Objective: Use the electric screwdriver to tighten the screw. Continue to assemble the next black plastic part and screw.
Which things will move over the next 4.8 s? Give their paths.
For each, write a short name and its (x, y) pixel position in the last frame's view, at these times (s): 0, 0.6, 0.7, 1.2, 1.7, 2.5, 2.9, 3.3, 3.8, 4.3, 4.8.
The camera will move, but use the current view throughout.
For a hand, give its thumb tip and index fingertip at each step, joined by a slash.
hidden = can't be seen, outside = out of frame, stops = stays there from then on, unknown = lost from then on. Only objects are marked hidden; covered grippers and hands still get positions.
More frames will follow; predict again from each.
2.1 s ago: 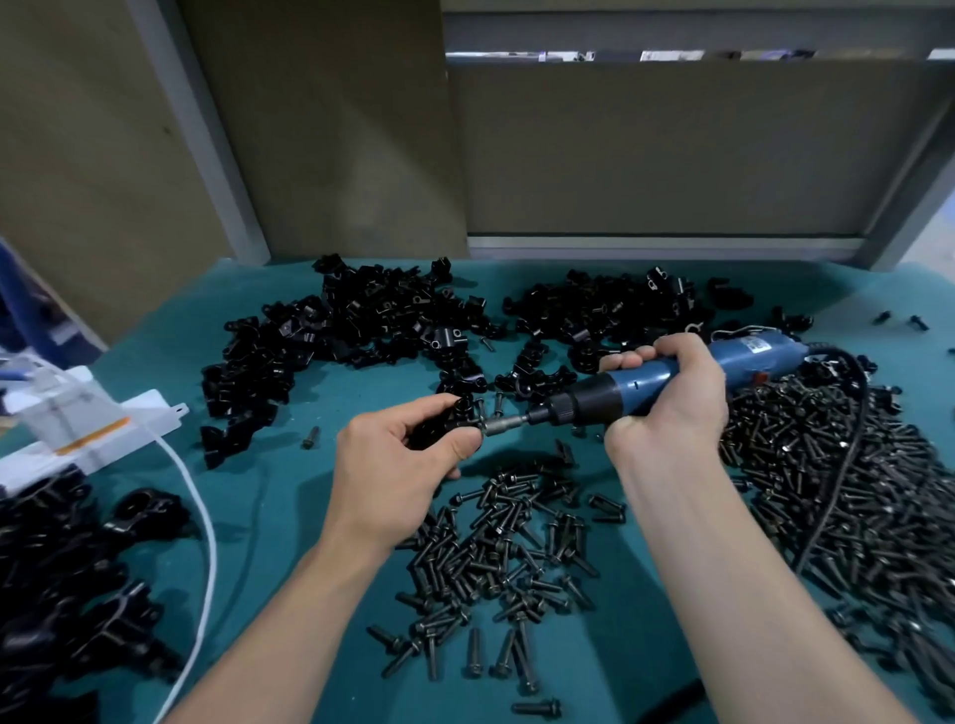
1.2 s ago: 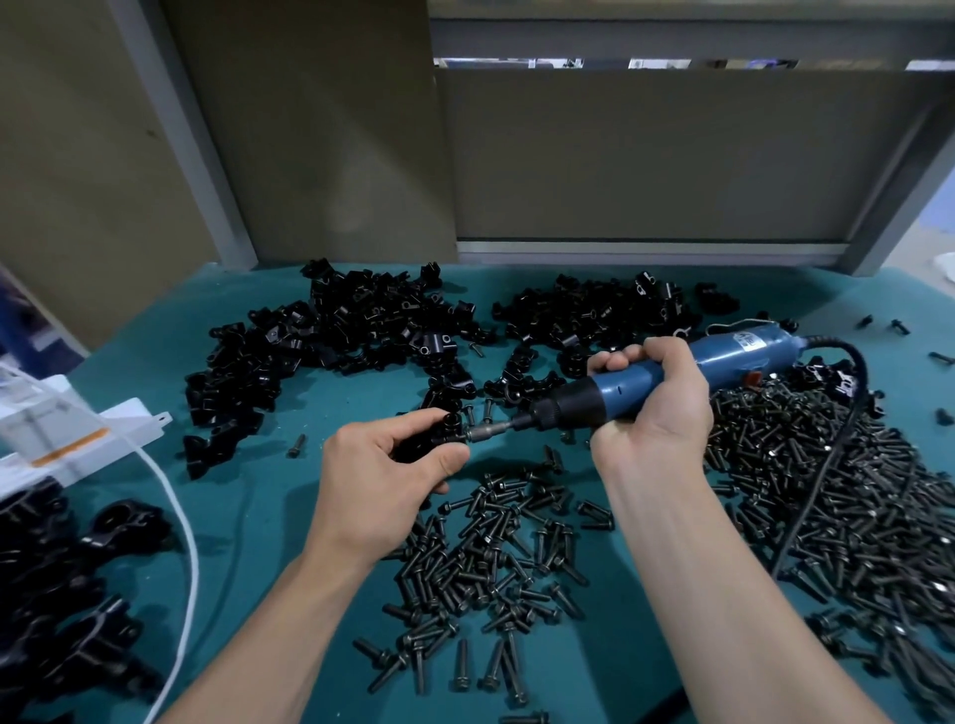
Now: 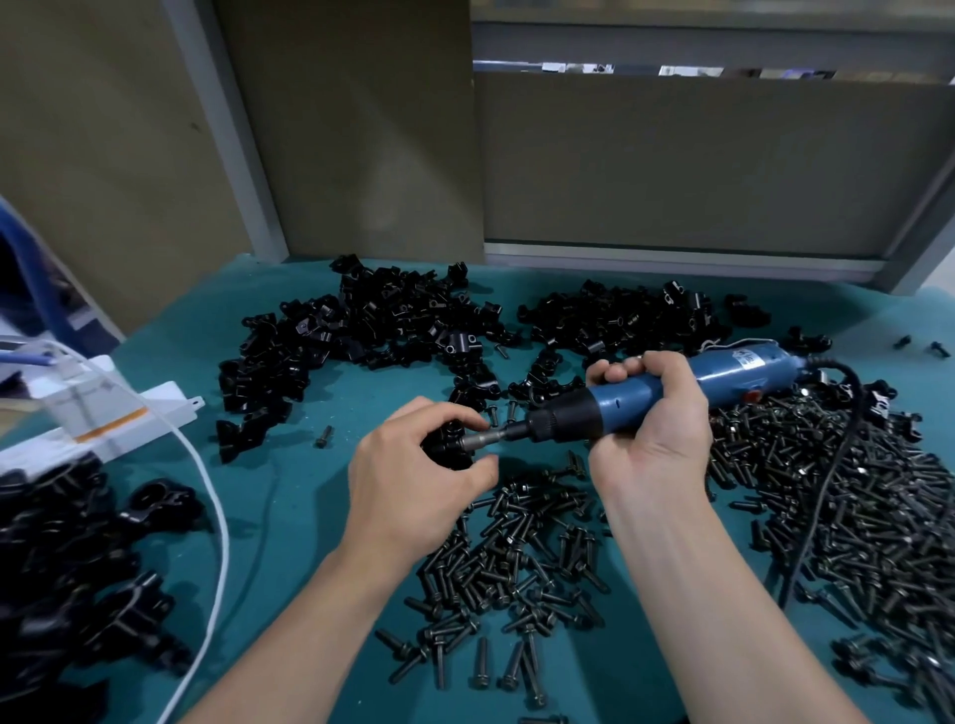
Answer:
blue electric screwdriver: (642, 397) (641, 391) (643, 389) (663, 384) (658, 395) (643, 420) stops
black plastic clamp: (448, 443) (441, 444) (443, 442) (434, 442) (396, 416) (449, 412) (468, 420) (471, 414) (433, 405) (418, 407) (452, 419)
left hand: (496, 454)/(491, 426) (482, 454)/(484, 407) (482, 454)/(485, 403) (479, 453)/(484, 443) (381, 378)/(406, 390) (412, 374)/(443, 393) (491, 410)/(484, 399) (489, 418)/(490, 392) (466, 409)/(460, 398) (460, 421)/(439, 388) (471, 421)/(467, 402)
right hand: (625, 352)/(647, 365) (623, 346)/(642, 357) (625, 341)/(643, 348) (645, 346)/(663, 336) (646, 384)/(670, 371) (434, 454)/(430, 458) (473, 470)/(481, 436) (473, 459)/(478, 424) (559, 429)/(531, 418) (572, 478)/(552, 481) (543, 406)/(538, 401)

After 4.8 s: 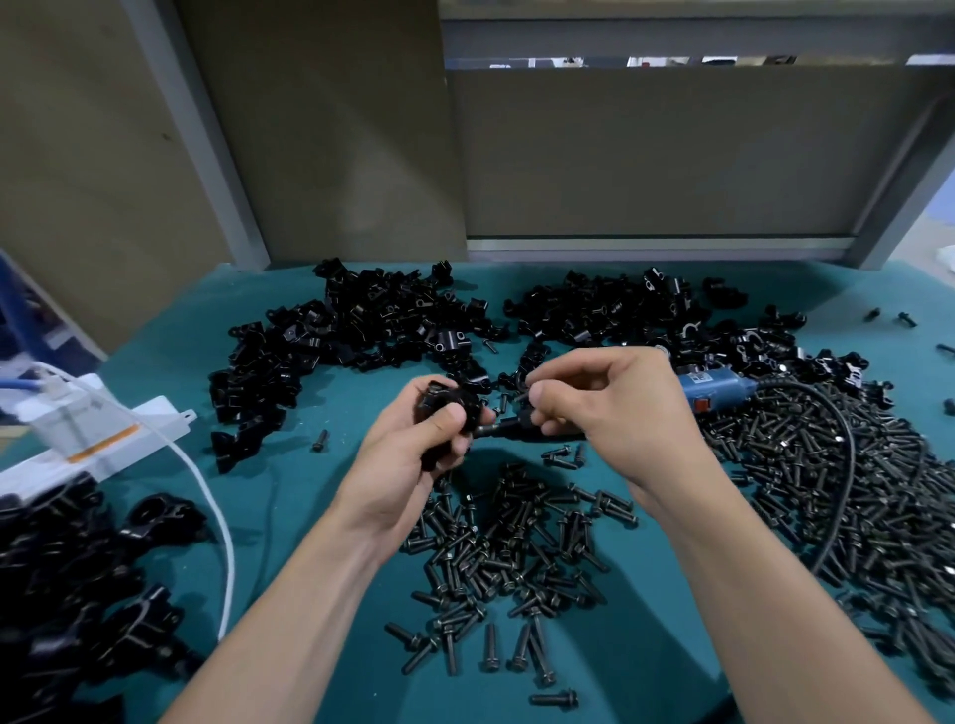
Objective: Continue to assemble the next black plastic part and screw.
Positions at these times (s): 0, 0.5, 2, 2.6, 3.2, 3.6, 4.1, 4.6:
black plastic clamp: (446, 413) (466, 415) (472, 419) (468, 418) (460, 411) (463, 415) (471, 418) (479, 429)
small dark screw: (518, 400) (500, 420) hidden hidden (494, 421) (495, 423) (503, 424) (510, 425)
left hand: (465, 415)/(460, 396) (481, 417)/(491, 396) (501, 427)/(498, 389) (497, 431)/(498, 394) (483, 422)/(480, 386) (484, 425)/(482, 389) (497, 426)/(496, 393) (505, 440)/(506, 399)
right hand: (533, 395)/(529, 390) (505, 418)/(506, 417) (505, 380)/(544, 451) (503, 395)/(530, 457) (504, 410)/(514, 429) (503, 412)/(509, 428) (505, 405)/(516, 441) (514, 418)/(525, 463)

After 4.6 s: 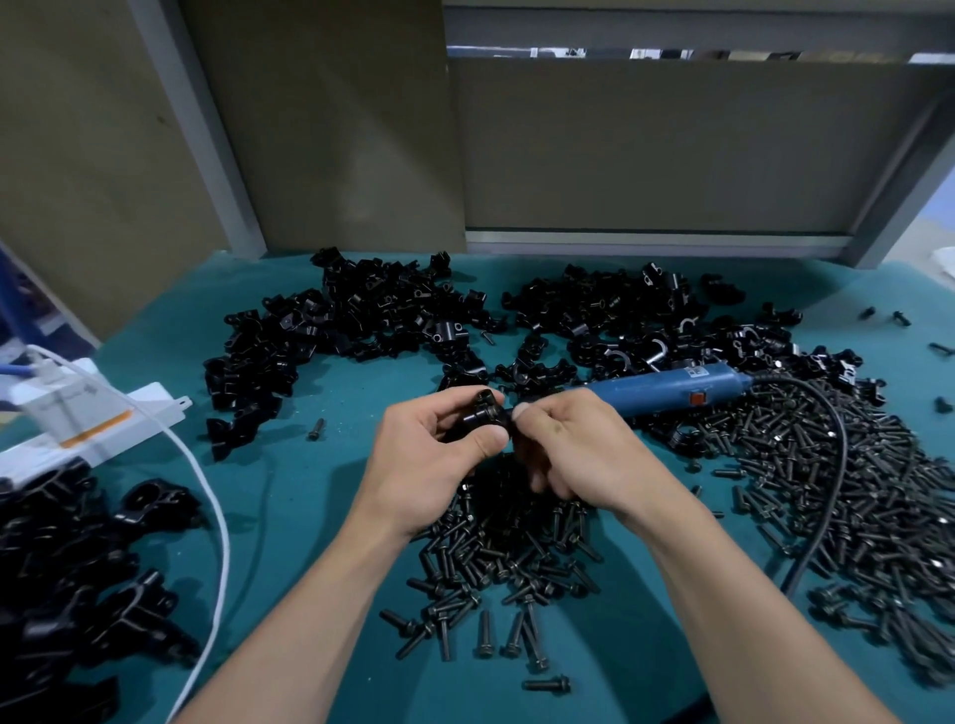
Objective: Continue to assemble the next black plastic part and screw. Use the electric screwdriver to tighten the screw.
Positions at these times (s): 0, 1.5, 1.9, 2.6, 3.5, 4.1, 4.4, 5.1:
blue electric screwdriver: (627, 396) (598, 395) (628, 388) (651, 374) (653, 362) (671, 349) (667, 346) (651, 350)
black plastic clamp: (479, 419) (425, 391) (407, 386) (413, 397) (456, 408) (464, 419) (462, 417) (442, 415)
small dark screw: (510, 417) hidden hidden hidden hidden (498, 431) (495, 431) (472, 435)
left hand: (505, 431)/(507, 391) (451, 385)/(449, 369) (429, 380)/(430, 371) (435, 391)/(434, 382) (481, 410)/(475, 388) (483, 427)/(488, 394) (479, 423)/(485, 395) (457, 422)/(464, 392)
right hand: (514, 410)/(524, 455) (579, 366)/(597, 396) (610, 388)/(612, 396) (624, 332)/(631, 340) (627, 320)/(650, 329) (644, 311)/(673, 310) (640, 310)/(672, 309) (611, 320)/(644, 320)

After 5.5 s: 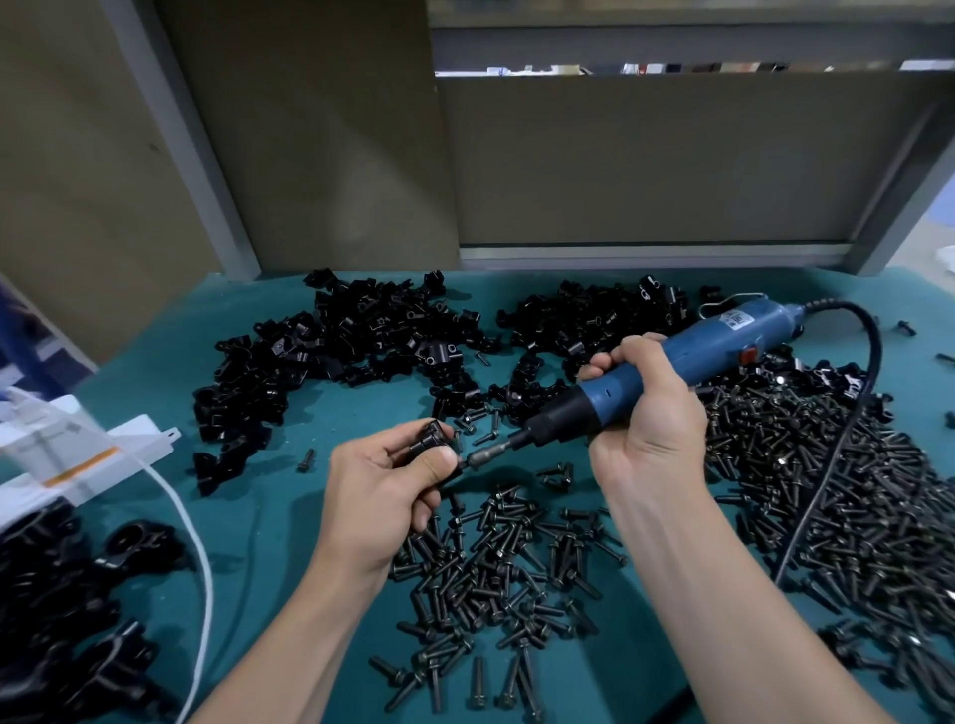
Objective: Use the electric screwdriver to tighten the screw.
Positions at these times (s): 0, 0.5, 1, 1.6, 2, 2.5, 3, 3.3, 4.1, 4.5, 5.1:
blue electric screwdriver: (634, 382) (635, 385) (632, 389) (635, 384) (625, 372) (613, 351) (627, 350) (633, 351) (649, 373) (657, 374) (658, 377)
black plastic clamp: (430, 449) (433, 463) (432, 466) (429, 468) (429, 467) (419, 458) (417, 456) (424, 457) (448, 467) (455, 469) (454, 472)
left hand: (447, 459)/(454, 430) (449, 465)/(458, 445) (450, 465)/(459, 446) (441, 464)/(456, 453) (432, 463)/(450, 451) (434, 455)/(439, 435) (430, 453)/(438, 435) (436, 455)/(443, 435) (459, 465)/(470, 452) (469, 465)/(481, 450) (468, 469)/(483, 456)
right hand: (601, 348)/(638, 346) (600, 350)/(634, 346) (598, 353)/(632, 349) (612, 340)/(629, 343) (638, 347)/(619, 323) (620, 322)/(596, 315) (591, 311)/(601, 346) (618, 300)/(627, 368) (613, 335)/(639, 328) (619, 343)/(652, 339) (620, 344)/(649, 345)

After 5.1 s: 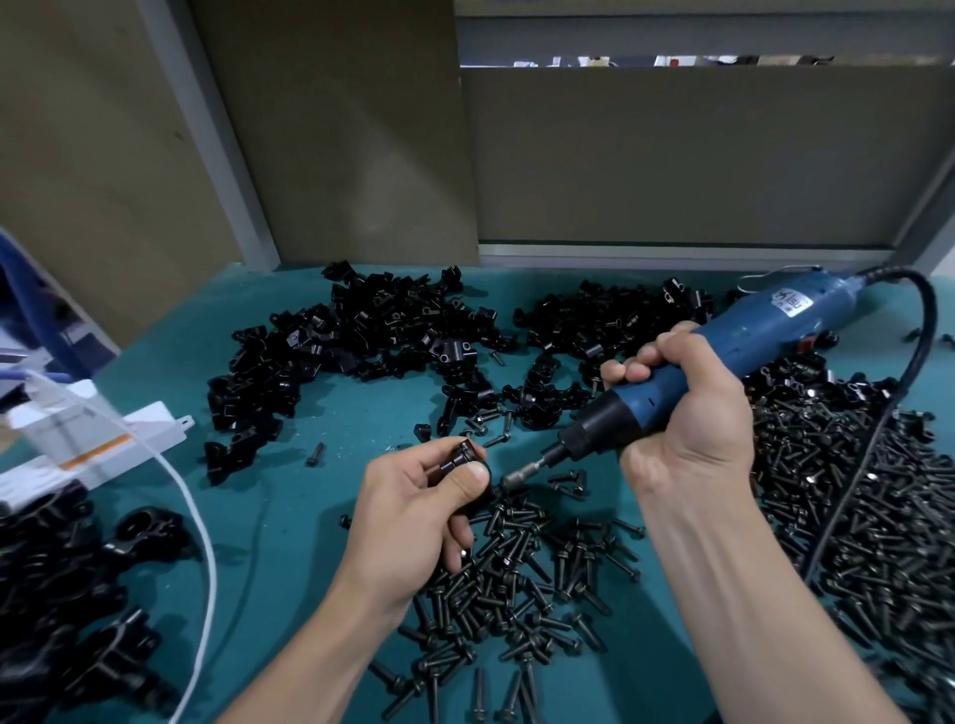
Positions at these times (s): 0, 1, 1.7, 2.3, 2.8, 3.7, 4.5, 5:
blue electric screwdriver: (680, 379) (680, 369) (663, 397) (669, 402) (673, 403) (684, 393) (687, 396) (681, 402)
black plastic clamp: (463, 469) (459, 472) (451, 498) (475, 496) (488, 508) (462, 458) (490, 491) (486, 517)
small dark screw: hidden hidden (488, 509) (513, 499) (527, 506) hidden hidden hidden
left hand: (477, 466)/(493, 453) (467, 456)/(487, 451) (473, 462)/(493, 470) (505, 531)/(517, 467) (527, 535)/(525, 497) (486, 489)/(484, 435) (549, 519)/(526, 515) (460, 421)/(535, 504)
right hand: (641, 342)/(673, 345) (633, 330)/(668, 321) (635, 343)/(655, 345) (639, 353)/(665, 355) (640, 361)/(665, 362) (655, 345)/(684, 345) (664, 345)/(685, 351) (662, 348)/(681, 362)

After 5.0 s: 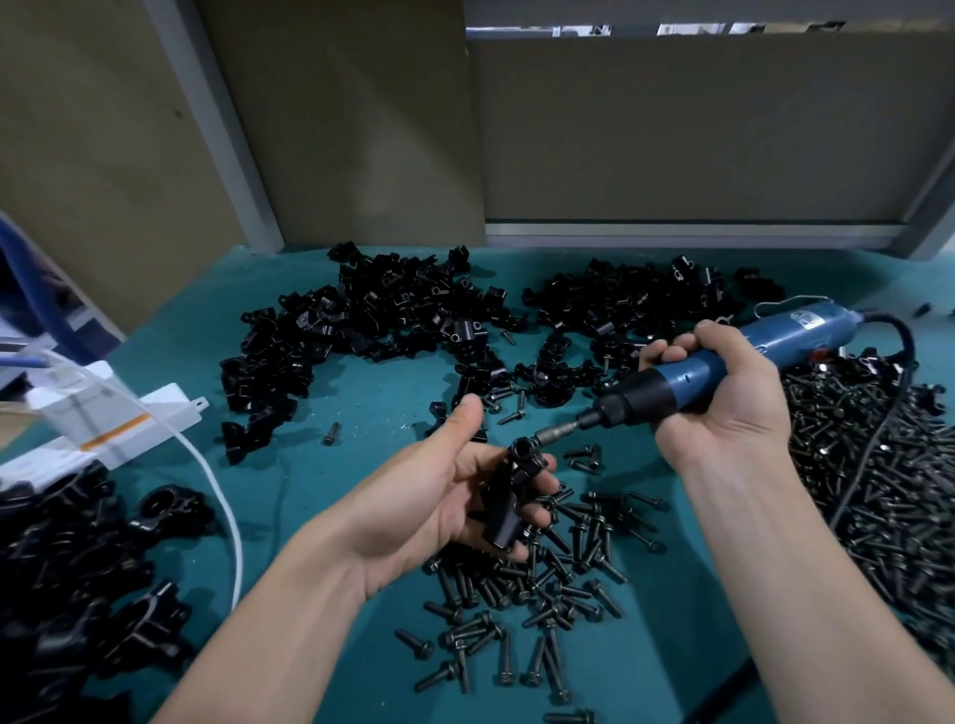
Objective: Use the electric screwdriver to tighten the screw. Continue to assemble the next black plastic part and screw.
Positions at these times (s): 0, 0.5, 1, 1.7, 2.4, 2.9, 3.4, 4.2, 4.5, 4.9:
blue electric screwdriver: (698, 376) (705, 370) (689, 363) (682, 365) (602, 403) (630, 383) stops
black plastic clamp: (509, 490) (479, 462) (467, 459) (450, 463) (455, 462) (448, 460) (459, 462) (471, 475) (455, 454) (457, 441)
left hand: (482, 396)/(556, 477) (476, 412)/(495, 474) (476, 440)/(465, 467) (449, 411)/(444, 455) (442, 397)/(458, 455) (437, 391)/(460, 459) (459, 399)/(468, 455) (480, 416)/(505, 415) (446, 382)/(476, 441) (499, 438)/(494, 423)
right hand: (680, 323)/(699, 337) (680, 320)/(699, 330) (651, 317)/(679, 316) (646, 319)/(668, 318) (588, 368)/(600, 364) (539, 374)/(527, 350) (494, 423)/(499, 431) (492, 458)/(494, 473) (467, 455)/(477, 470) (507, 410)/(504, 422)

